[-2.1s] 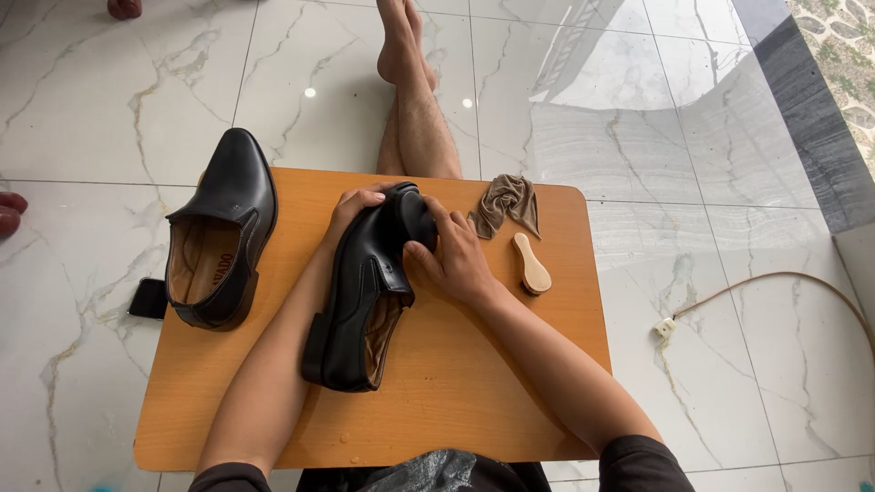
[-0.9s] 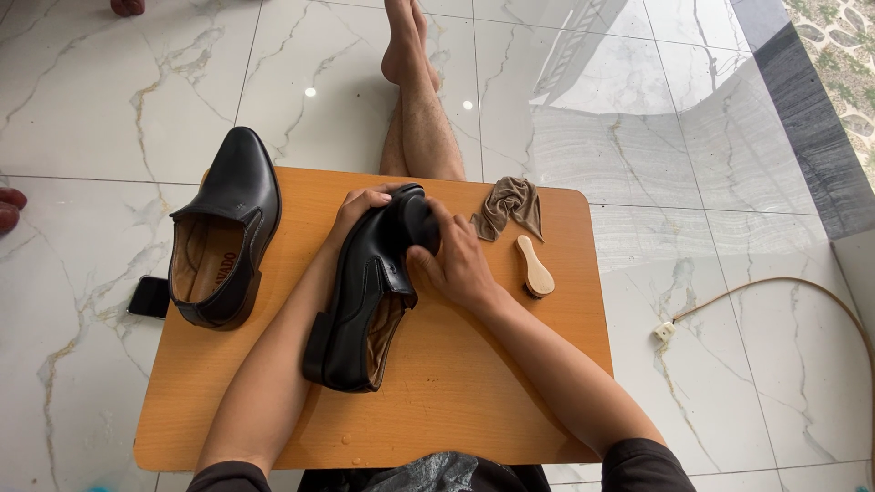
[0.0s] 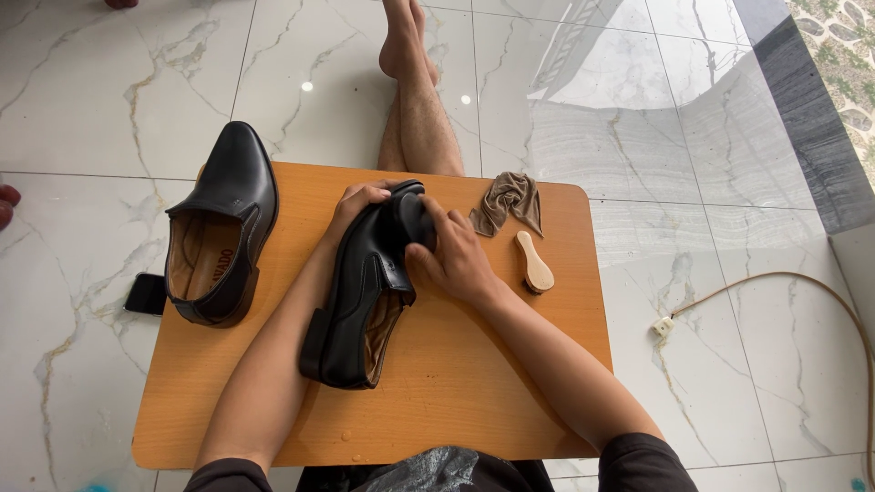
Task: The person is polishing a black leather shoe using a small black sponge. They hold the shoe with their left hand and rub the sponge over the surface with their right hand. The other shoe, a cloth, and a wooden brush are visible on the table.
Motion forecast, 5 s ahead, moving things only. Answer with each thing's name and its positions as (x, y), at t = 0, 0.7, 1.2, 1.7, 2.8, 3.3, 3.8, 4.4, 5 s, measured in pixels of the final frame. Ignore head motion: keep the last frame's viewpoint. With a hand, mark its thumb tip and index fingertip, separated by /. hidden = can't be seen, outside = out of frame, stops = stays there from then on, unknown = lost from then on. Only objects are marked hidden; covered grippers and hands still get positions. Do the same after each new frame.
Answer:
black oval polishing sponge: (414, 220) (412, 226) (417, 219) (425, 209) (421, 211) (384, 247) (404, 223) (363, 331) (352, 374)
left hand: (382, 192)/(407, 188) (384, 193)/(412, 187) (384, 193)/(413, 188) (384, 192)/(412, 186) (385, 191)/(415, 188) (387, 191)/(411, 194) (390, 195)/(415, 196) (404, 201)/(425, 195) (406, 202)/(425, 193)
right hand: (409, 245)/(425, 195) (407, 249)/(426, 199) (411, 243)/(431, 196) (415, 233)/(439, 184) (415, 237)/(435, 180) (367, 289)/(360, 221) (381, 258)/(384, 197) (353, 363)/(346, 307) (346, 405)/(340, 360)

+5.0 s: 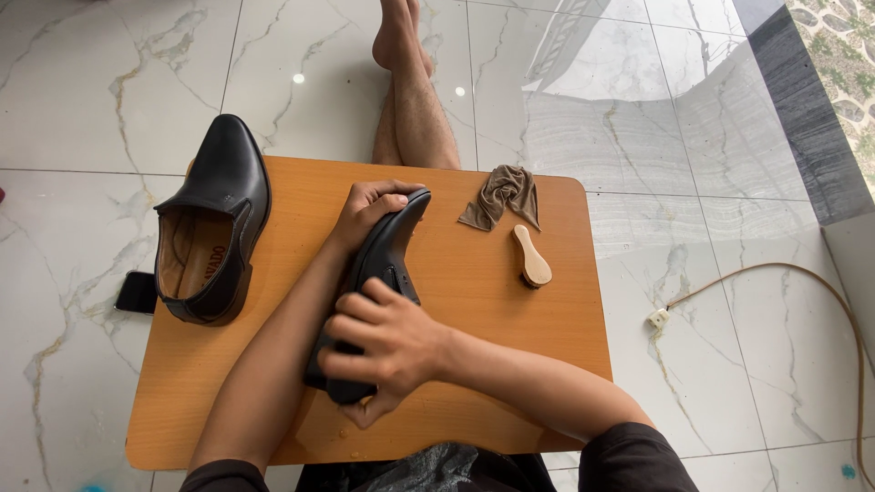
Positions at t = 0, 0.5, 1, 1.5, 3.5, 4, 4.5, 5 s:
black oval polishing sponge: (349, 372) (352, 358) (366, 314) (354, 353) (480, 370) (480, 370) (480, 370) (447, 390)
right hand: (343, 403)/(336, 358) (347, 386)/(337, 341) (355, 351)/(352, 303) (350, 384)/(337, 334) outside/(517, 491) (552, 413)/(549, 417) (485, 405)/(476, 370) (459, 433)/(436, 342)

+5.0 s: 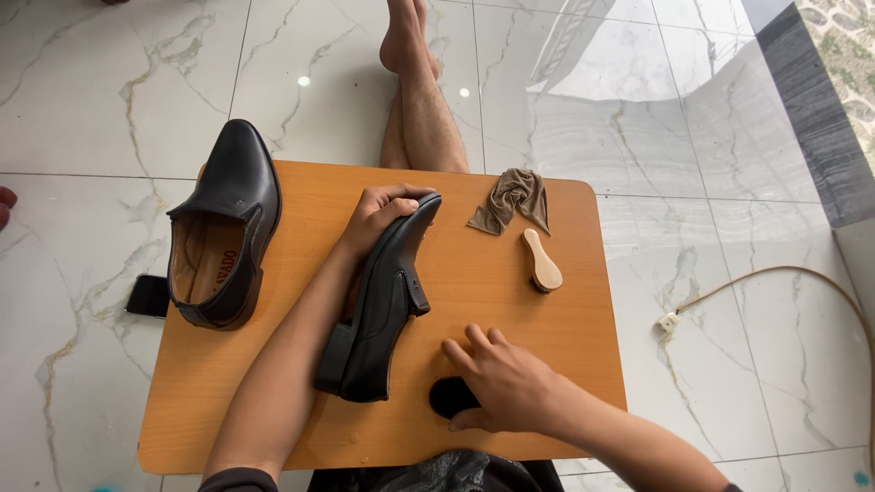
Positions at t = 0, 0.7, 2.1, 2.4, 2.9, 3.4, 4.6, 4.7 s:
black leather shoe: (376, 301) (396, 284) (396, 285) (392, 289) (385, 283) stops
black oval polishing sponge: (457, 396) (429, 202) (434, 201) (426, 215) (433, 193) (425, 204) (416, 210) (434, 196)
left hand: (411, 202)/(433, 193) (383, 186)/(398, 173) (391, 208)/(413, 176) (388, 209)/(414, 178) (376, 204)/(406, 172) stops
right hand: (468, 440)/(445, 347) (418, 189)/(427, 172) (423, 209)/(438, 200) (424, 218)/(445, 217) (416, 212)/(440, 166) (411, 224)/(436, 173) (405, 235)/(424, 180) (414, 217)/(440, 167)

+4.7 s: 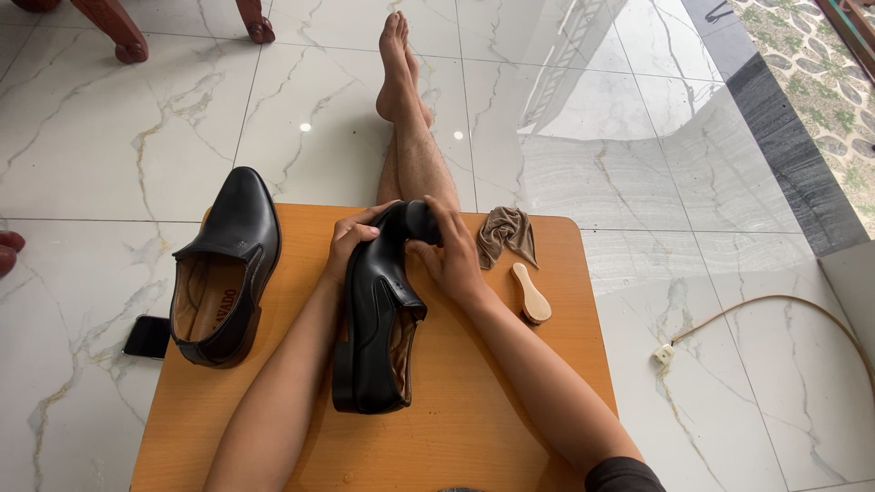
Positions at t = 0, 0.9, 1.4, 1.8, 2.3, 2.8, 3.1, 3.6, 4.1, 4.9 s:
black oval polishing sponge: (422, 223) (408, 235) (418, 225) (421, 221) (410, 235) (416, 230) (412, 234) (421, 225) (415, 232) (421, 227)
right hand: (406, 243)/(428, 195) (396, 261)/(415, 208) (404, 248)/(423, 200) (408, 240)/(429, 196) (399, 259)/(414, 206) (403, 253)/(420, 202) (401, 258)/(418, 208) (408, 245)/(427, 200) stops

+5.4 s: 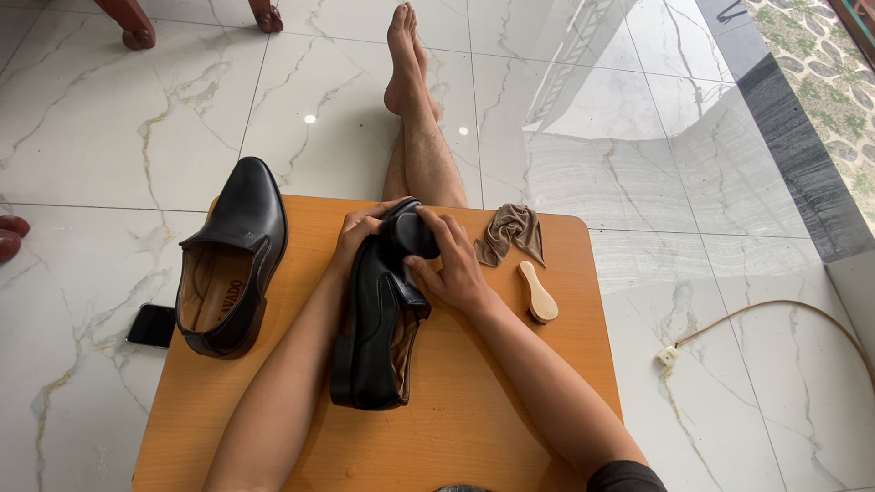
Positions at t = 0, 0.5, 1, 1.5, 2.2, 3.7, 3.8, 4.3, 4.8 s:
black leather shoe: (377, 306) (373, 310) (374, 307) (371, 305) (374, 305) (382, 318) (381, 319) (377, 322) (362, 338)
black oval polishing sponge: (416, 235) (427, 225) (433, 222) (415, 234) (414, 232) (416, 264) (418, 263) (396, 272) (357, 381)
left hand: (381, 226)/(407, 203) (380, 229)/(409, 204) (380, 225)/(407, 202) (375, 222)/(404, 201) (380, 214)/(406, 202) (389, 216)/(413, 211) (390, 214)/(414, 209) (381, 210)/(416, 211) (405, 239)/(425, 233)
right hand: (405, 257)/(422, 207) (415, 239)/(434, 200) (418, 238)/(440, 199) (406, 256)/(421, 206) (403, 256)/(419, 202) (403, 286)/(409, 228) (404, 282)/(411, 230) (381, 305)/(381, 247) (345, 405)/(341, 366)

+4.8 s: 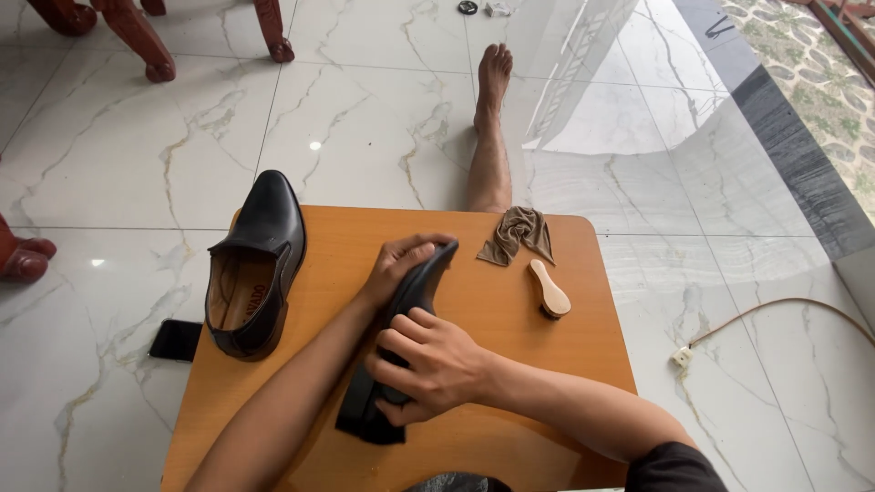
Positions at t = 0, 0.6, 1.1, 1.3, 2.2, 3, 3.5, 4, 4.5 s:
black oval polishing sponge: (392, 376) (379, 388) (366, 414) (374, 383) (365, 410) (394, 357) (389, 373) (389, 350) (394, 338)
right hand: (381, 399)/(377, 361) (367, 416)/(384, 395) (362, 455)/(381, 433) (371, 404)/(381, 378) (360, 434)/(376, 409) (377, 376)/(400, 352) (372, 400)/(394, 376) (372, 384)/(394, 361) (375, 364)/(393, 345)

